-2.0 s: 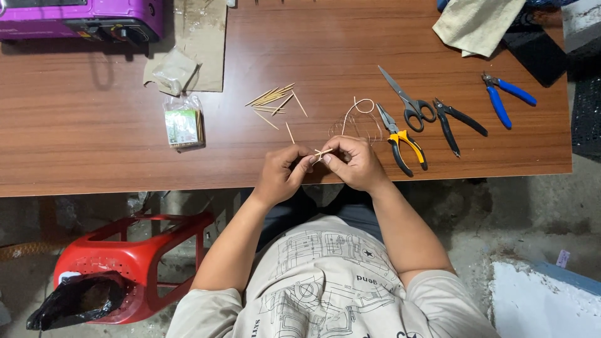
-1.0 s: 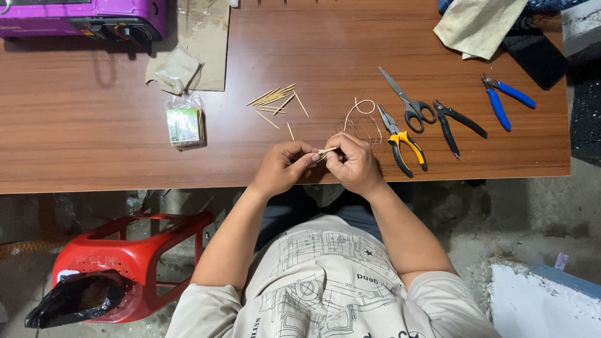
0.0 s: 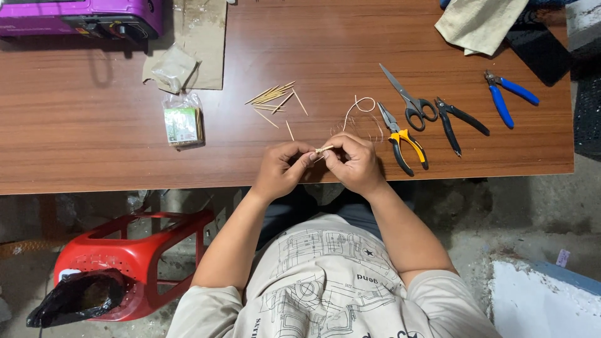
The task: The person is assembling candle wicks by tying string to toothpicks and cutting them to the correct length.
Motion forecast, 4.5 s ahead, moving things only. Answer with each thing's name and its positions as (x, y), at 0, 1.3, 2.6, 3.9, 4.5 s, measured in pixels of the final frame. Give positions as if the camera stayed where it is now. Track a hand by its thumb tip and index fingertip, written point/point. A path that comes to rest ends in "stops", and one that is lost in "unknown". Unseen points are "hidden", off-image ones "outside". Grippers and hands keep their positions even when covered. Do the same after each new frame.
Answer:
toothpick wick holder with string: (323, 149) (313, 146) (307, 148) (309, 160) (315, 161)
yellow-handled needle-nose pliers: (399, 135) (412, 129) (337, 180) stops
left hand: (315, 155)/(318, 153) (304, 150)/(307, 150) (303, 150)/(306, 149) (303, 157)/(300, 151) (310, 176)/(319, 175)
right hand: (325, 149)/(324, 150) (414, 147)/(420, 147) (357, 191)/(354, 201) (352, 195)/(335, 181) (349, 192)/(336, 172)

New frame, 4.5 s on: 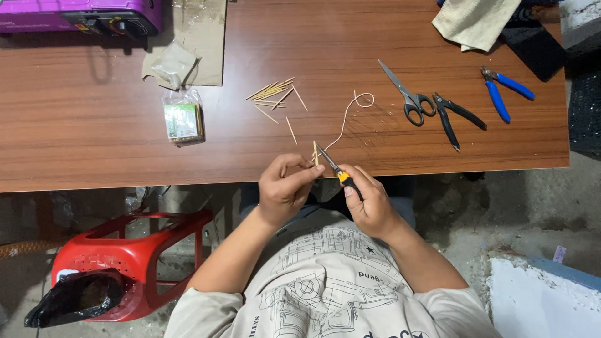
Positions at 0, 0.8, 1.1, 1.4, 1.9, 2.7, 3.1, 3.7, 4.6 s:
toothpick wick holder with string: (316, 155) (315, 154) (308, 157) (302, 153) (310, 149) (304, 150) (310, 151) (314, 157) (318, 150)
yellow-handled needle-nose pliers: (342, 176) (339, 176) (335, 181) (332, 180) (334, 176) (332, 183) (334, 179) (336, 177) (339, 173)
left hand: (311, 170)/(320, 169) (324, 166)/(320, 157) (299, 149)/(301, 151) (296, 148)/(301, 141) (311, 165)/(320, 164) (296, 143)/(303, 142) (313, 151)/(307, 134) (322, 161)/(310, 156) (331, 183)/(330, 164)
right hand: (350, 185)/(337, 166) (346, 188)/(334, 165) (345, 194)/(329, 177) (342, 191)/(327, 174) (343, 185)/(328, 166) (344, 195)/(328, 178) (344, 189)/(330, 172) (346, 189)/(333, 170) (347, 184)/(336, 164)

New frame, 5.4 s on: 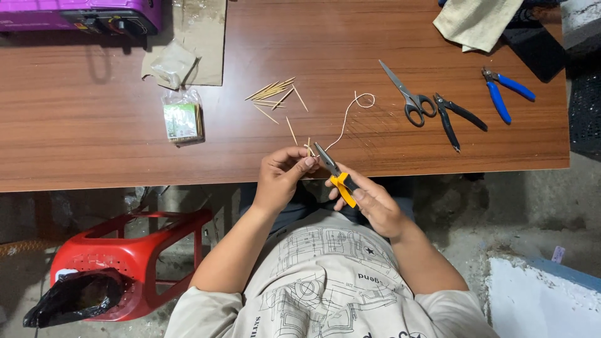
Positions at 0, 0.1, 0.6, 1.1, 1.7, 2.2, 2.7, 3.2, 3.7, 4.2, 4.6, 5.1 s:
toothpick wick holder with string: (310, 150) (310, 148) (309, 147) (315, 149) (337, 171) (337, 172) (341, 178) (344, 183) (347, 184) (353, 191) (349, 186) (333, 171)
yellow-handled needle-nose pliers: (340, 178) (342, 177) (403, 142) (409, 134) stops
left hand: (315, 157)/(314, 151) (314, 158)/(312, 152) (312, 158)/(311, 151) (318, 160)/(316, 152) (340, 182)/(338, 174) (341, 183)/(340, 176) (339, 190)/(339, 185) (340, 194)/(342, 190) (342, 194)/(344, 190) (350, 197)/(350, 194) (348, 192)/(349, 188) (333, 177)/(332, 175)
right hand: (354, 191)/(335, 165) (363, 189)/(340, 164) (404, 158)/(411, 132) (405, 151)/(411, 126) (348, 177)/(350, 173) (344, 177)/(345, 166) (350, 177)/(343, 174) (352, 184)/(347, 181) (347, 184)/(349, 185) (351, 186)/(354, 188) (355, 178)/(353, 180) (338, 181)/(334, 180)

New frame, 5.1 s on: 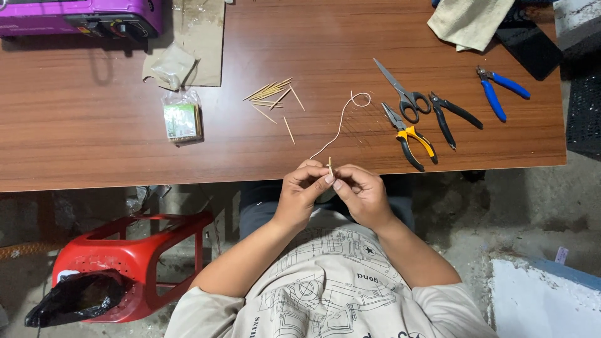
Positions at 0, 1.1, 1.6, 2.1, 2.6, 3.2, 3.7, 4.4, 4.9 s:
toothpick wick holder with string: (331, 170) (297, 133) (298, 129) (299, 131) (297, 131) (289, 135) (288, 135) (266, 105) (263, 29)
aluminium tealight cup: hidden hidden hidden hidden outside (255, 18) stops
left hand: (330, 175)/(330, 173) (300, 142)/(299, 142) (303, 138)/(301, 142) (302, 139)/(300, 142) (300, 139)/(298, 142) (294, 145)/(292, 148) (293, 143)/(291, 146) (269, 104)/(271, 106) (273, 112)/(263, 100)
right hand: (335, 180)/(331, 179) outside outside outside outside (256, 29)/(257, 17) (257, 28)/(257, 15) (270, 117)/(264, 111) (264, 44)/(263, 54)

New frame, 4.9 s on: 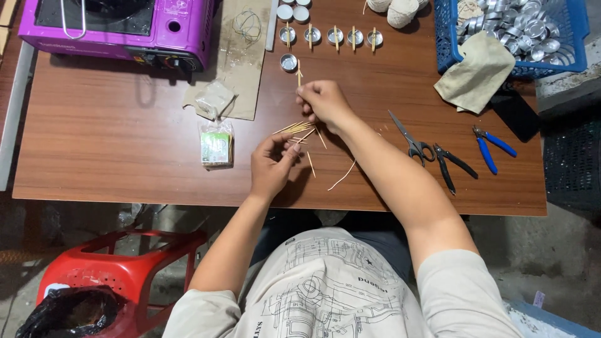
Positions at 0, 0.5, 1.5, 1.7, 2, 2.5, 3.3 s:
toothpick wick holder with string: (300, 75) (289, 64) stops
left hand: (304, 147)/(295, 135) (308, 155)/(305, 149) (296, 148)/(295, 142) (288, 139)/(283, 122) (289, 137)/(287, 136) (285, 139)/(284, 139) (314, 176)/(315, 174)
right hand: (299, 88)/(297, 95) (290, 75)/(288, 83) (376, 56)/(371, 59) (394, 147)/(389, 148) (366, 187)/(364, 185) (363, 190)/(361, 187) (359, 195)/(358, 192)

